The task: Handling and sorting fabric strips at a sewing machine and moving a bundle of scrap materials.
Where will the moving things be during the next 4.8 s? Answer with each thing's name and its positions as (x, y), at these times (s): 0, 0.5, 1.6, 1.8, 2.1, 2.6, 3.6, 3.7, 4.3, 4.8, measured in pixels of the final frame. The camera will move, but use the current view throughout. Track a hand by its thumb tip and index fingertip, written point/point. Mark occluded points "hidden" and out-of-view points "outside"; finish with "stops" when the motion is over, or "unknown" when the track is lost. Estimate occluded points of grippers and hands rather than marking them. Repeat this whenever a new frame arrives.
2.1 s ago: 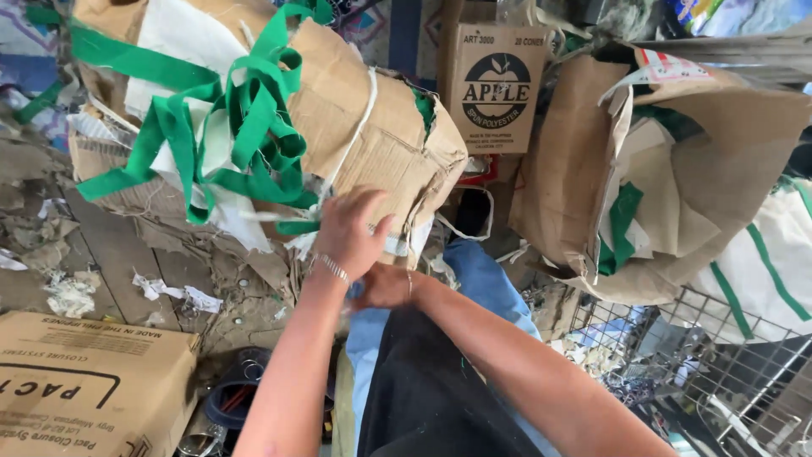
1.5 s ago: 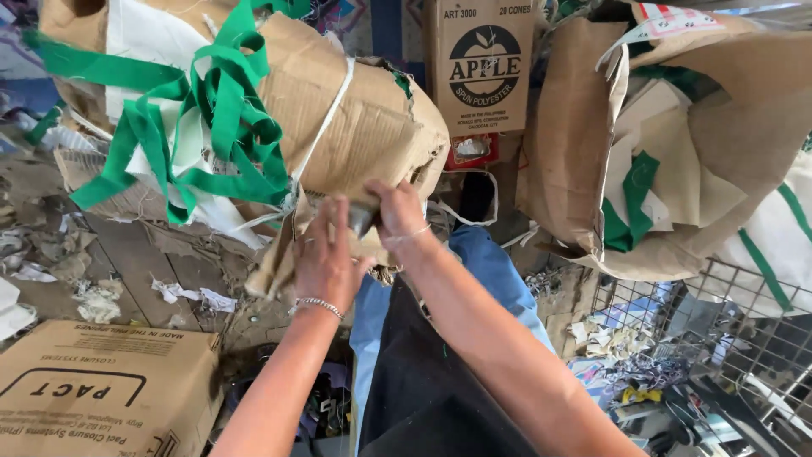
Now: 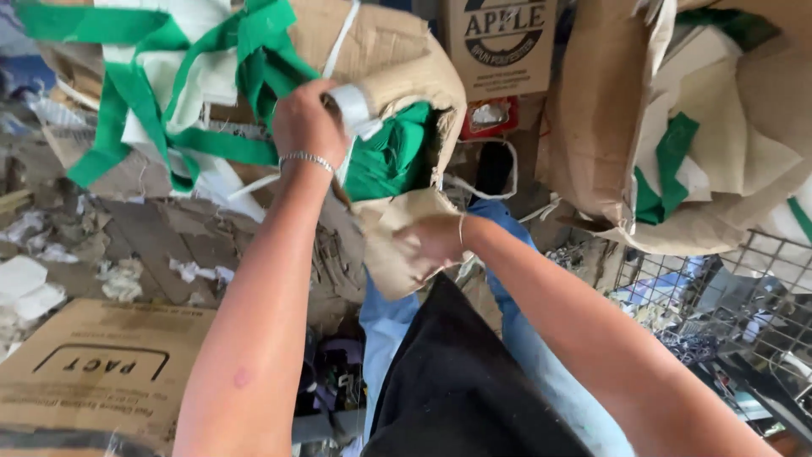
cardboard-wrapped bundle tied with string: (260, 86) (268, 88) (271, 88) (270, 87) (285, 112) (327, 127) (368, 157) stops
stack of green fabric strips: (387, 155) (383, 152) (386, 152) (401, 158) (442, 192) (532, 277) outside outside outside outside
left hand: (337, 116)/(339, 89) (336, 124)/(337, 86) (337, 120)/(341, 98) (349, 130)/(343, 105) (372, 140)/(374, 122) (409, 149)/(407, 136) outside outside outside outside
right hand: (418, 248)/(406, 242) (407, 174)/(414, 133) (380, 164)/(397, 135) (391, 193)/(403, 168) (433, 232)/(445, 211) (589, 360)/(604, 344) outside outside outside outside

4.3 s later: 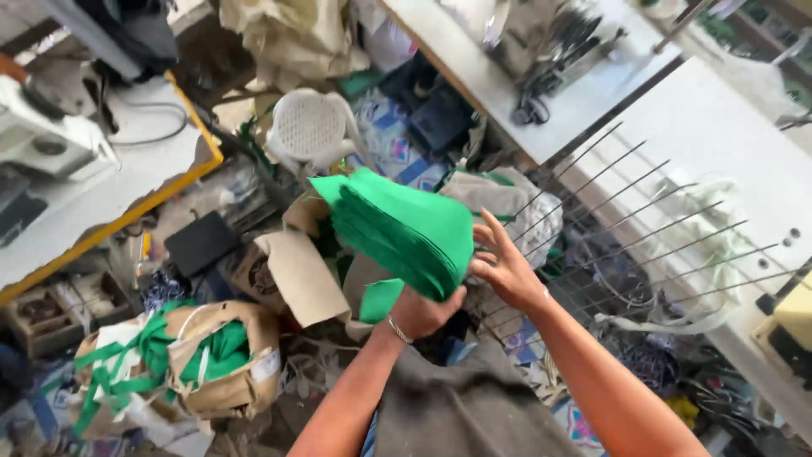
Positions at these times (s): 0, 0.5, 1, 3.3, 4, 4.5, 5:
stack of green fabric strips: (403, 231) (436, 238) (371, 256) (352, 66) outside outside outside
left hand: (465, 292)/(455, 284) (471, 284)/(461, 264) (287, 199)/(272, 173) (351, 58)/(364, 27) outside outside outside
right hand: (463, 270)/(482, 212) (444, 260)/(469, 192) (483, 187)/(539, 152) unknown

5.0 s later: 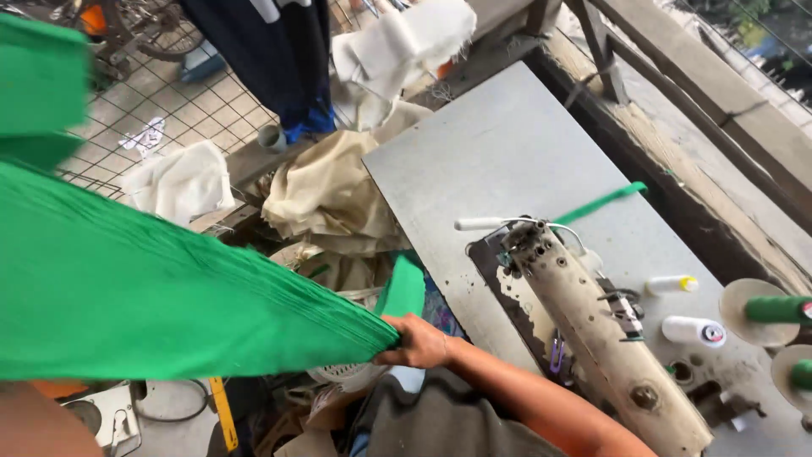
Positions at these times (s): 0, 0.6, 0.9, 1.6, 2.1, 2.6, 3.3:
stack of green fabric strips: (165, 292) (179, 63) outside (461, 178) (437, 186) (446, 179) outside
left hand: (104, 206)/(165, 85) outside outside (449, 141)/(437, 154) (349, 232)/(357, 235) (396, 184)/(396, 183) outside
right hand: (379, 362)/(384, 342) (328, 271)/(329, 255) (335, 259)/(329, 241) (404, 207)/(410, 209) (399, 202)/(400, 205) (426, 193)/(412, 200) (456, 284)/(451, 289)

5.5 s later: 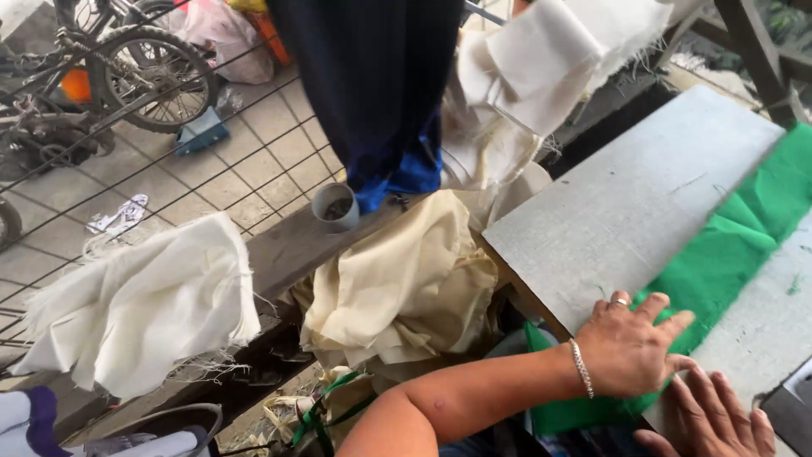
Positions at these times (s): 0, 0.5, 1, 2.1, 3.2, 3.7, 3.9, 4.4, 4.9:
stack of green fabric strips: (717, 260) (668, 318) (649, 371) (633, 365) (616, 373) (615, 373) (616, 370) (605, 364) (611, 369)
left hand: (689, 360)/(683, 311) (569, 400)/(566, 357) (566, 426)/(546, 426) outside/(565, 373) (545, 429)/(555, 420) outside/(556, 442) outside/(555, 443) outside/(556, 450) (554, 454)/(554, 453)
right hand: (640, 419)/(682, 377) (605, 406)/(611, 386) outside (544, 451)/(560, 445) outside/(555, 455) outside outside outside outside

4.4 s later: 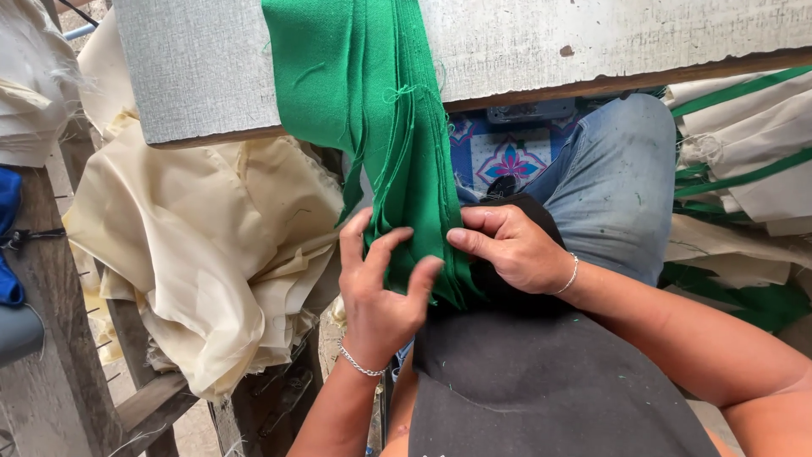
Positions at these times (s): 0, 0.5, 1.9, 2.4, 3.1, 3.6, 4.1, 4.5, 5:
stack of green fabric strips: (374, 102) (373, 105) (372, 102) (370, 108) (373, 68) (369, 80) (374, 22) (361, 1) (376, 64)
left hand: (434, 258)/(408, 235) (409, 240)/(411, 237) (418, 240)/(417, 243) (378, 250)/(397, 240) (460, 240)/(434, 222) (420, 253)/(418, 246) (452, 251)/(434, 245) (427, 238)/(420, 237) (402, 237)/(409, 227)
right hand: (461, 235)/(448, 236) (447, 238)/(436, 244) (438, 247)/(434, 241) (442, 241)/(433, 233) (477, 194)/(469, 174) (476, 190)/(473, 180) (458, 219)/(450, 208) (446, 230)/(456, 221) (448, 225)/(453, 221)

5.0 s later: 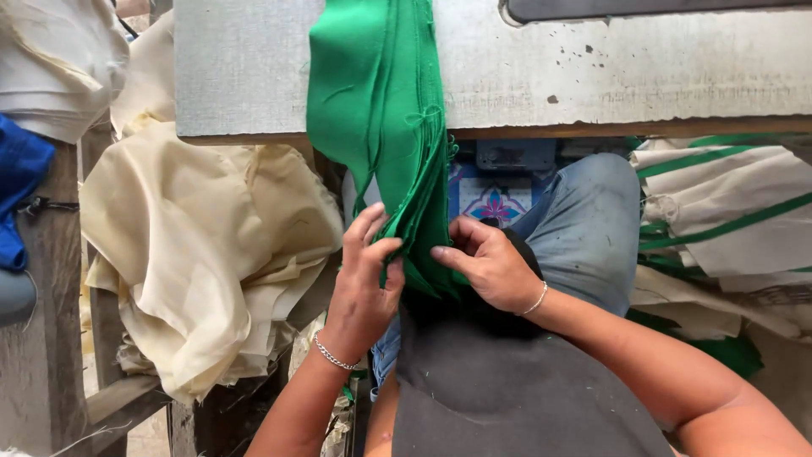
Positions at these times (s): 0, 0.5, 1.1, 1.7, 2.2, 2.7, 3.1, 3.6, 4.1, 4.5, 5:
left hand: (395, 254)/(403, 244) (446, 263)/(416, 247) (422, 249)/(417, 249) (433, 257)/(416, 252) (429, 255)/(419, 249) (393, 243)/(393, 243) (403, 235)/(384, 238) (397, 243)/(389, 240) (427, 256)/(420, 246) (403, 252)/(421, 245) (408, 255)/(414, 249)
right hand: (436, 251)/(441, 248) (435, 251)/(435, 248) (433, 254)/(435, 254) (435, 256)/(432, 255) stops

